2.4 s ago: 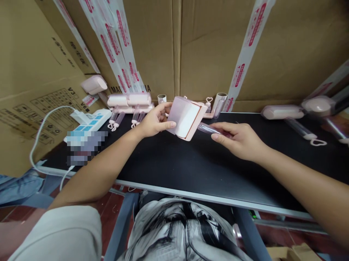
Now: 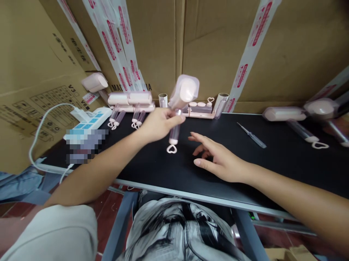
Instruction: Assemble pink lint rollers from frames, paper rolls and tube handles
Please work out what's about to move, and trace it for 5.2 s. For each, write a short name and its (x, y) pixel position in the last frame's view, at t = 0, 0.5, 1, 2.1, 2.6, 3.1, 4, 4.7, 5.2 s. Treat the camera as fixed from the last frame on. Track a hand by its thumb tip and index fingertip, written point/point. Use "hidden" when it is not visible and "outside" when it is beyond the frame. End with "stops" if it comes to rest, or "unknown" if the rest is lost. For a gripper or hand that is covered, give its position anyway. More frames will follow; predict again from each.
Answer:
pink lint roller with tube handle: (180, 105) (120, 110) (117, 104) (120, 128) (110, 101) (123, 112) stops
translucent purple roller cover: (185, 88) (122, 101) (119, 95) (118, 134) (115, 108) (124, 120) (127, 118) stops
clear purple tube handle: (164, 102) (164, 102) (164, 102) (164, 102) (164, 102) (164, 102) (164, 102) (167, 107) (180, 116)
left hand: (186, 117)/(176, 125) (130, 118)/(111, 122) (125, 109)/(116, 116) (126, 121)/(128, 120) (115, 90)/(104, 81) (126, 110)/(122, 97) (115, 86)/(112, 82) (162, 99)/(160, 99) (174, 105)/(174, 106)
right hand: (195, 161)/(189, 133) (197, 162)/(186, 141) (196, 162)/(187, 145) (196, 162)/(186, 147) (196, 162)/(187, 148) (195, 162)/(186, 149) (196, 163)/(186, 151) (198, 163)/(187, 148) (198, 155)/(191, 134)

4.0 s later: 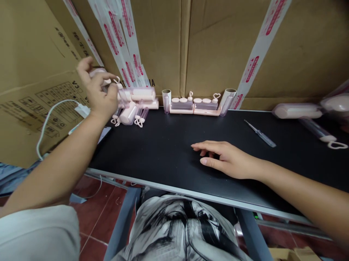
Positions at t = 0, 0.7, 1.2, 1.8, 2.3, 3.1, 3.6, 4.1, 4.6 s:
clear purple tube handle: (167, 103) (168, 104) (181, 112) (219, 131) (225, 121) (208, 136) (208, 145) (208, 144) (223, 131)
pink heart-loop handle cap: (191, 95) (191, 95) (191, 95) (191, 95) (202, 96) (187, 125) (190, 138) (191, 136) (198, 132)
left hand: (118, 81)/(115, 78) (166, 95)/(164, 95) (178, 101)/(178, 102) (188, 92)/(195, 91) (194, 95)/(197, 95) (196, 137)/(195, 127) (196, 147)/(197, 141) (200, 147)/(198, 139) (205, 145)/(203, 137)
right hand: (200, 161)/(189, 149) (202, 161)/(191, 146) (203, 154)/(196, 131) (211, 136)/(209, 132) (232, 126)/(220, 116) (210, 145)/(201, 129) (207, 152)/(198, 145) (205, 149)/(199, 144) (218, 135)/(217, 127)

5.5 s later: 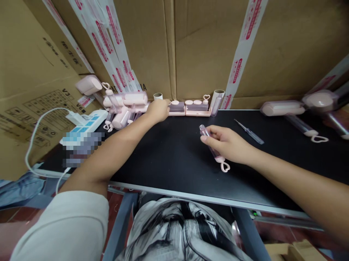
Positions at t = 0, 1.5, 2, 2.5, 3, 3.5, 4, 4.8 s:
clear purple tube handle: (210, 144) (210, 141) (213, 143) (218, 147) hidden hidden hidden hidden
pink heart-loop handle cap: (224, 165) (227, 156) (227, 155) (227, 153) hidden hidden hidden hidden
round pink end cap: (168, 102) hidden hidden (207, 128) (203, 131) (198, 141) (197, 141) hidden
round pink end cap: (175, 102) (187, 103) (208, 130) (218, 127) (214, 131) (209, 137) (210, 135) (211, 139)
white paper roll: (158, 98) (158, 98) (158, 98) (160, 105) (183, 106) (190, 127) (193, 124) (201, 139)
left hand: (168, 109)/(168, 105) (182, 105)/(187, 104) (205, 130)/(221, 129) (164, 96)/(158, 87) (177, 94)/(174, 88) (191, 121)/(190, 109) (206, 136)/(198, 128) (202, 149)/(205, 134)
right hand: (199, 139)/(204, 141) (203, 136)/(204, 132) (205, 128)/(204, 129) (205, 130)/(207, 126) (205, 130)/(202, 128) (205, 134)/(198, 131) (207, 131)/(202, 125) (208, 132)/(203, 122)

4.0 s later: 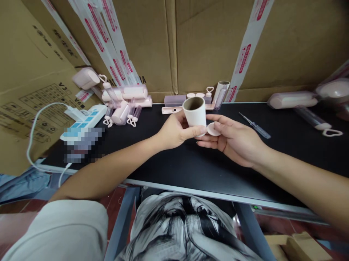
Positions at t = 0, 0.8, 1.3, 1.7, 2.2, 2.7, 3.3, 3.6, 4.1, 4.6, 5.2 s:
round pink end cap: (200, 136) hidden hidden hidden hidden (195, 128) (195, 130) (196, 132) hidden hidden hidden
round pink end cap: (214, 129) (215, 132) (220, 136) (225, 136) (230, 129) (239, 119) (248, 115) (248, 113) hidden hidden hidden
white paper roll: (195, 117) (205, 133) (209, 135) (212, 134) (212, 130) (214, 124) (220, 122) (221, 122) (212, 125) (215, 124) (213, 131)
pink roller frame: (172, 110) (172, 110) (172, 110) (172, 110) (178, 112) (179, 116) (195, 109) (203, 106) (200, 111) (198, 109) (201, 113)
left hand: (210, 130)/(201, 122) (204, 144)/(208, 128) (209, 142)/(213, 121) (212, 146)/(216, 120) (171, 114)/(173, 110) (175, 122)/(177, 121) (196, 107)/(198, 110) (202, 111)/(199, 109) (206, 116)/(209, 115) (206, 114)/(208, 112) (209, 124)/(210, 117)
right hand: (210, 125)/(205, 118) (212, 126)/(207, 115) (211, 129)/(202, 115) (218, 129)/(206, 111) (225, 120)/(210, 113) (238, 103)/(212, 117) (247, 98)/(206, 109) (241, 100)/(202, 110) (233, 102)/(199, 117) (228, 107)/(200, 116) (231, 105)/(205, 116)

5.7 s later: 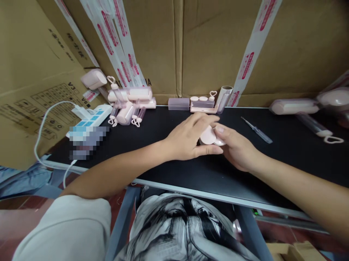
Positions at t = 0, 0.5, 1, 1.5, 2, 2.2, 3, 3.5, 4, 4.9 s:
white paper roll: (210, 139) (210, 148) (206, 152) (205, 155) (199, 124) (200, 129) (179, 118) (184, 123) (185, 124) (191, 128)
pink roller frame: (210, 135) (215, 145) (208, 137) (204, 137) (192, 134) (201, 141) (188, 121) (194, 128) (195, 128) (198, 134)
left hand: (222, 158)/(221, 122) (216, 157)/(219, 139) (217, 154)/(211, 134) (220, 158)/(205, 137) (202, 120)/(190, 112) (196, 142)/(193, 128) (193, 116)/(190, 117) (199, 126)/(196, 120) (202, 128)/(196, 118) (207, 130)/(199, 124)

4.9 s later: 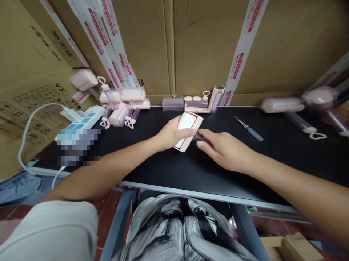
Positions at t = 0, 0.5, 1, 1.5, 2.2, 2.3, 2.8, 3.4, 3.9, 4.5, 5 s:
clear purple tube handle: (200, 138) (198, 139) (199, 135) (199, 134) (206, 140) (200, 129) (136, 88) (132, 94) stops
pink heart-loop handle cap: hidden hidden hidden hidden (222, 149) (216, 133) (130, 73) (128, 81) stops
white paper roll: (184, 129) (181, 131) (183, 123) (182, 124) (159, 117) (157, 116) (146, 113) (141, 115) (139, 112) stops
pink roller frame: (191, 134) (189, 134) (192, 127) (191, 129) (194, 125) (193, 119) (145, 105) (140, 109) stops
translucent purple roller cover: (173, 104) (175, 103) (173, 110) (174, 117) (156, 115) (154, 114) (147, 113) (142, 117) (140, 113) stops
pink heart-loop handle cap: (206, 95) (206, 95) (206, 95) (206, 95) (206, 95) (206, 95) (206, 95) (206, 95) (206, 95) (208, 93) (182, 111)
left hand: (199, 130)/(192, 124) (174, 109)/(173, 97) (177, 112)/(176, 109) (177, 120)/(174, 115) (189, 138)/(204, 128) (186, 131)/(196, 122) (144, 106)/(140, 102) (144, 104)/(127, 91) (180, 103)/(182, 98) (208, 94)/(207, 95) (188, 110)/(176, 118)
right hand: (198, 144)/(193, 138) (198, 146)/(192, 138) (200, 141)/(195, 135) (199, 140)/(194, 133) (201, 132)/(194, 134) (209, 122)/(194, 127) (199, 137)/(192, 131) (200, 138)/(192, 133) (193, 142)/(191, 138) (216, 90)/(221, 87) (240, 90)/(244, 93)

